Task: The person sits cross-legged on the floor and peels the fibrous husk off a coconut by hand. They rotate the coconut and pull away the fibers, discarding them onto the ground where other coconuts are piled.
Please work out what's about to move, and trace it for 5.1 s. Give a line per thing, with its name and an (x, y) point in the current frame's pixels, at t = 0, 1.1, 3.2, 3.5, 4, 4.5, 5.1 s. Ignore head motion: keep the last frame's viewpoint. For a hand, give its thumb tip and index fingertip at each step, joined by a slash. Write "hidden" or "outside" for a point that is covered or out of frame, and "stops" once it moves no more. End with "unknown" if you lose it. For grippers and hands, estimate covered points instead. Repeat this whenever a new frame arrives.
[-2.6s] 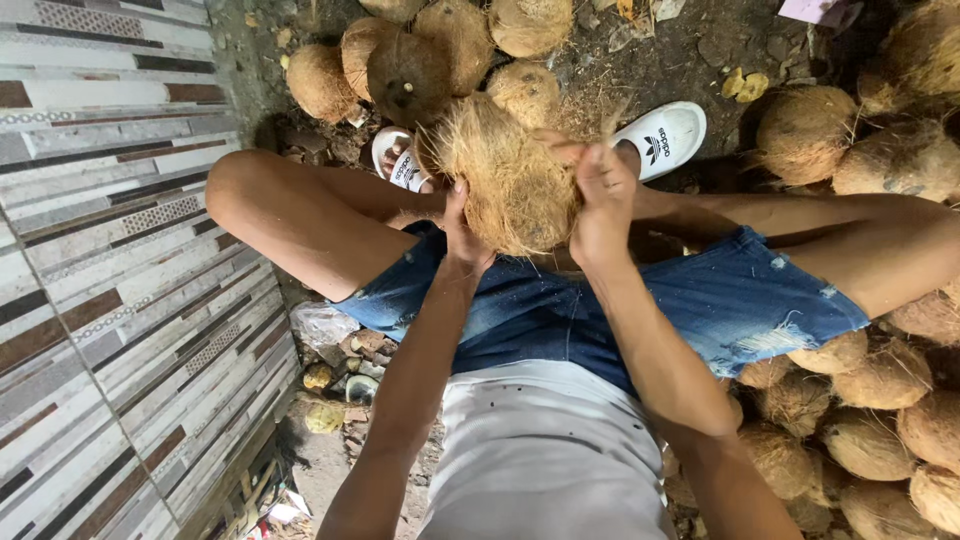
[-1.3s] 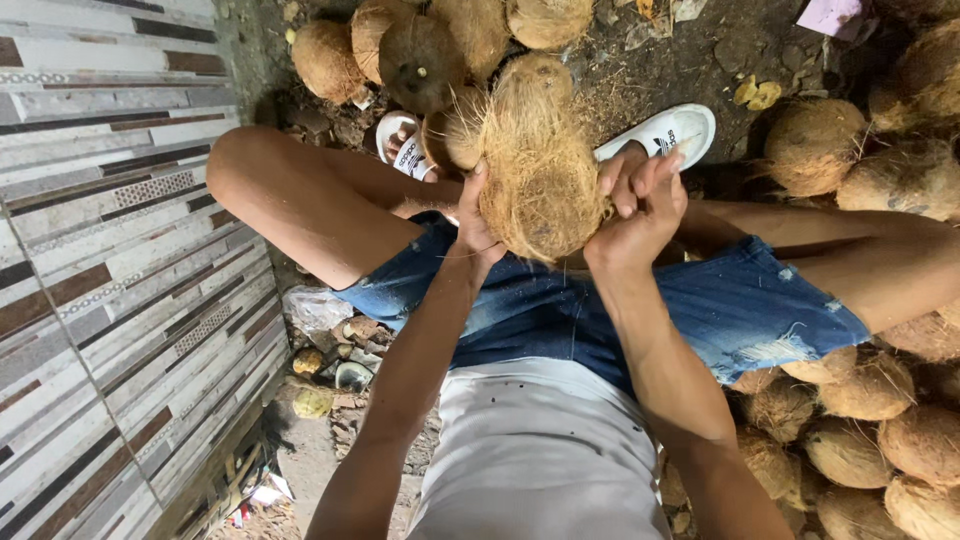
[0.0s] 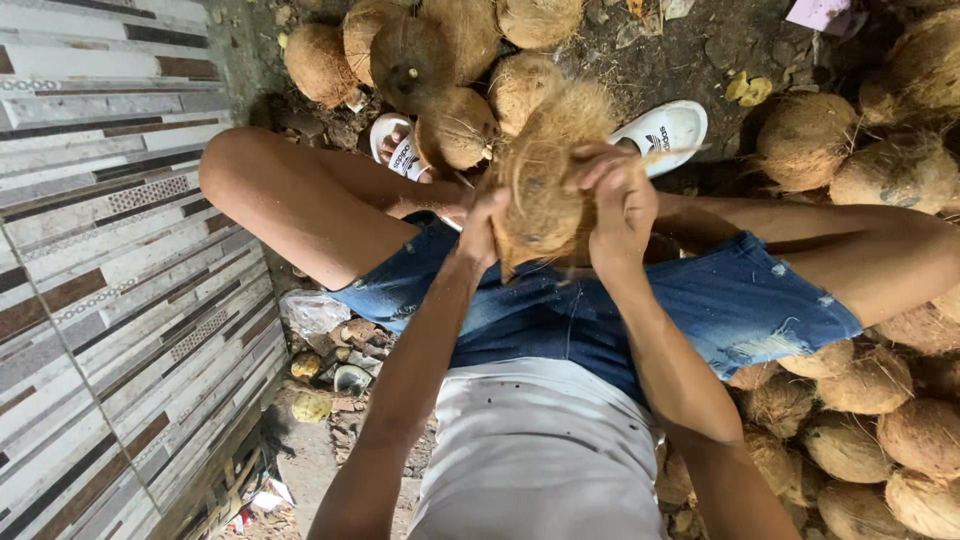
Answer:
fibrous brown coconut: (547, 180) (547, 203) (548, 175) (533, 175) (545, 169) (527, 152) (464, 127)
tuft of husk fibers: hidden hidden hidden (614, 205) (661, 144) (644, 178) (615, 124)
left hand: (516, 189)/(531, 162) (515, 185)/(522, 170) (506, 111)/(453, 136) (488, 103)/(444, 114) (501, 104)/(489, 102) (404, 103)/(440, 85) (387, 73)/(373, 89)
right hand: (627, 179)/(587, 189) (570, 148)/(566, 168) (593, 224)/(594, 232) (571, 221)/(564, 158) (650, 190)/(619, 239) (623, 219)/(626, 231) (612, 162)/(607, 161)

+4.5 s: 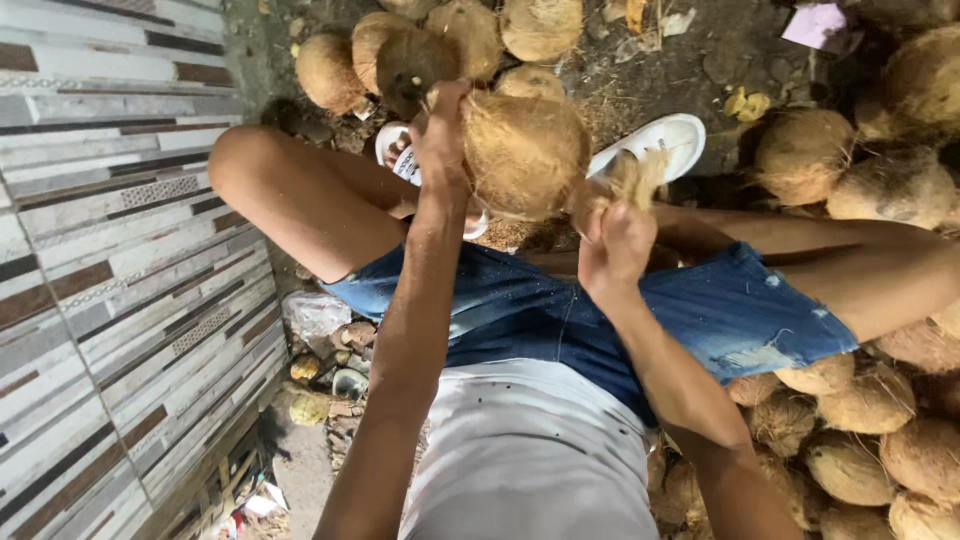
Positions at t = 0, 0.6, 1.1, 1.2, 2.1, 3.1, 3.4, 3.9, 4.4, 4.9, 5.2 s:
fibrous brown coconut: (525, 154) (463, 126) (508, 184) (511, 186) (527, 177) (551, 184) (529, 212) (545, 244) stops
tuft of husk fibers: (636, 180) (609, 127) (593, 15) outside hidden hidden hidden hidden hidden hidden hidden
left hand: (407, 103)/(443, 87) (389, 70)/(376, 88) (477, 147)/(470, 152) (478, 143)/(475, 162) (510, 114)/(498, 122) (502, 191)/(487, 151) (487, 180)/(508, 167) (519, 224)/(515, 178) (530, 234)/(532, 178) (546, 216)/(537, 169) (539, 233)/(546, 169)
right hand: (614, 219)/(618, 231) (605, 164)/(601, 163) (591, 30)/(590, 46) outside/(587, 0) (569, 155)/(547, 136) (592, 236)/(616, 182) (604, 202)/(603, 170) (561, 189)/(552, 178) (570, 205)/(560, 195) (571, 167)/(560, 175) (577, 195)/(570, 190)

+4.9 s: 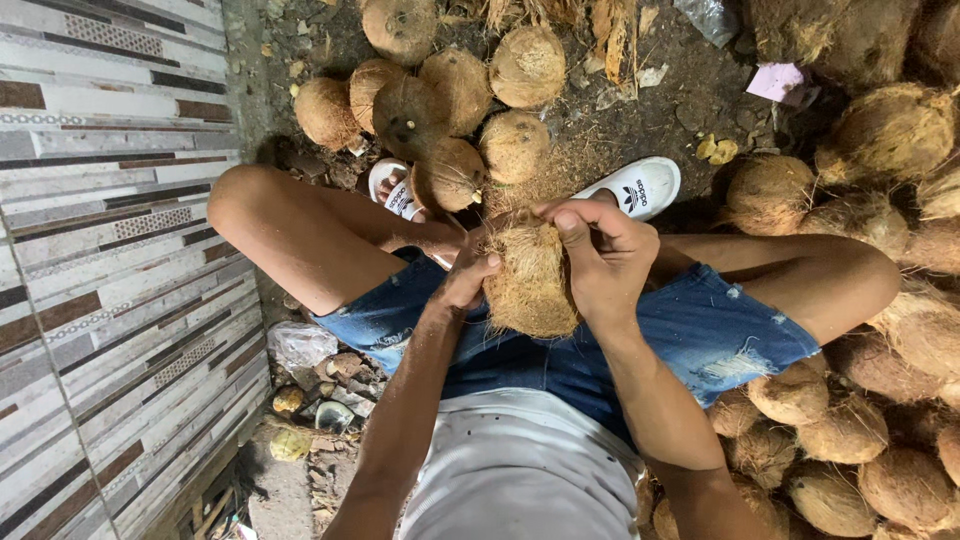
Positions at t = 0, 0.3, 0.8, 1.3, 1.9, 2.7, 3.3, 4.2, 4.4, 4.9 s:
fibrous brown coconut: (533, 280) (537, 286) (545, 289) (544, 291) (544, 297) (548, 248) (529, 231) (515, 145) (518, 135) (515, 129)
left hand: (534, 258)/(524, 212) (527, 274)/(532, 213) (521, 274)/(542, 219) (526, 263)/(536, 214) (520, 267)/(536, 229) (521, 233)/(514, 191) (523, 247)/(499, 180) (515, 131)/(507, 93) (508, 112)/(508, 96) (520, 108)/(507, 92)
right hand: (555, 216)/(545, 224) (561, 243)/(554, 239) (571, 253)/(568, 251) (562, 256)/(563, 250) (564, 271)/(573, 259) (595, 183)/(570, 199) (586, 187)/(549, 184) (555, 124)/(538, 143) (550, 119)/(535, 110) (532, 124)/(524, 116)

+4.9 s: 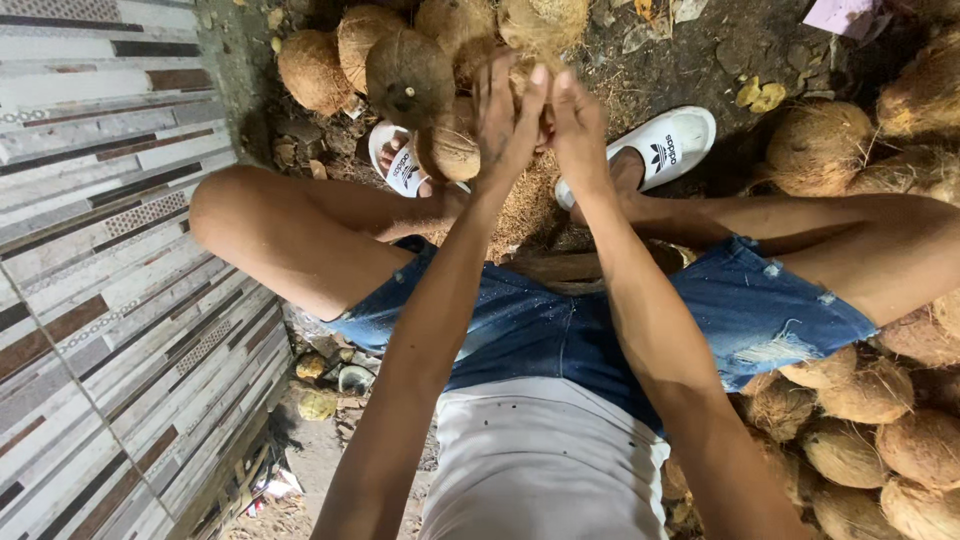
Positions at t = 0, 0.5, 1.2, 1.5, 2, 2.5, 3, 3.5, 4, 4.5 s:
fibrous brown coconut: (533, 99) (541, 98) (530, 100) (522, 93) (529, 94) (548, 94) (545, 88) (537, 88) (524, 92) (509, 81)
left hand: (539, 77)/(522, 51) (572, 96)/(531, 59) (516, 50)/(514, 40) (530, 53)/(505, 32) (550, 60)/(527, 30) (548, 60)/(548, 38) (573, 62)/(537, 33) (555, 60)/(532, 35) (550, 51)/(537, 34) (498, 24)/(483, 12)
right hand: (553, 94)/(543, 82) (560, 118)/(545, 128) (539, 117)/(539, 142) (550, 88)/(548, 109) (566, 98)/(552, 119) (572, 93)/(577, 76) (577, 80)/(575, 88) (565, 69)/(561, 105) (549, 91)/(544, 118) (549, 149)/(548, 159)

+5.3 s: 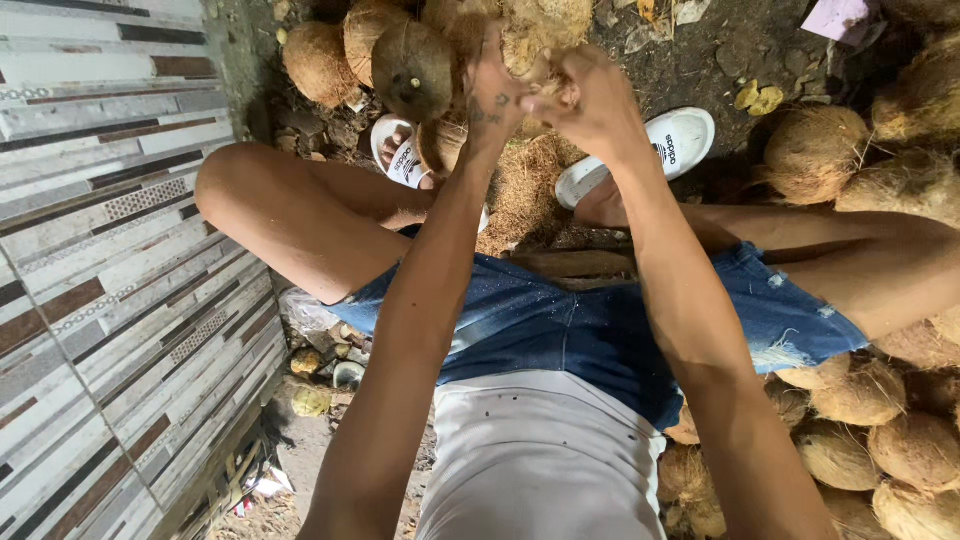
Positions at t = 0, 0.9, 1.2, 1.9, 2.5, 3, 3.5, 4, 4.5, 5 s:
fibrous brown coconut: (528, 72) (527, 69) (522, 77) (521, 59) (541, 42) (538, 62) (519, 91) (506, 82) (524, 88) (532, 90)
strip of coconut husk: (558, 87) (558, 143) (623, 86) outside hidden hidden hidden hidden hidden hidden
left hand: (555, 47)/(513, 5) (535, 20)/outside (530, 56)/(471, 28) (532, 70)/(498, 29) (579, 86)/(536, 31) (575, 83)/(524, 26) (535, 80)/(505, 42) (515, 84)/(504, 31) (536, 93)/(525, 34) (545, 87)/(528, 35)
right hand: (535, 114)/(550, 70) (551, 157)/(551, 165) (592, 85)/(599, 68) outside outside (579, 54)/(570, 30) (558, 111)/(552, 66) (525, 95)/(521, 48) (547, 78)/(536, 63) (557, 53)/(560, 50)

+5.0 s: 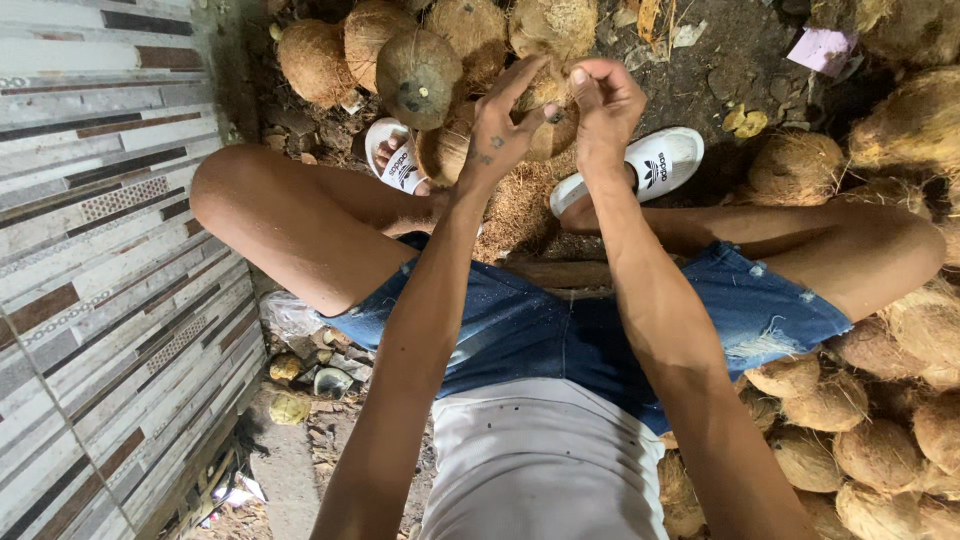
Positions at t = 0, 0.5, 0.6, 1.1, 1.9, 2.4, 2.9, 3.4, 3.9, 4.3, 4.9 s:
fibrous brown coconut: (546, 108) (539, 108) (540, 110) (539, 111) (519, 109) (550, 106) (594, 182) (617, 267) (599, 283) (616, 292) (585, 254)
left hand: (560, 106)/(545, 53) (552, 105)/(536, 49) (555, 103)/(537, 49) (553, 94)/(536, 39) (564, 121)/(498, 52) (578, 124)/(515, 59) (621, 206)/(549, 114) (582, 295)/(540, 177) (556, 279)/(531, 195) (567, 283)/(553, 185) (560, 252)/(536, 166)
right hand: (573, 73)/(577, 71) (552, 91)/(555, 76) (551, 85)/(558, 74) (558, 78)/(562, 65) (528, 64)/(521, 52) (593, 89)/(588, 77) (656, 161)/(673, 133) (729, 235)/(680, 179) (824, 198)/(732, 265) (832, 280)/(704, 284) (854, 282)/(770, 231)

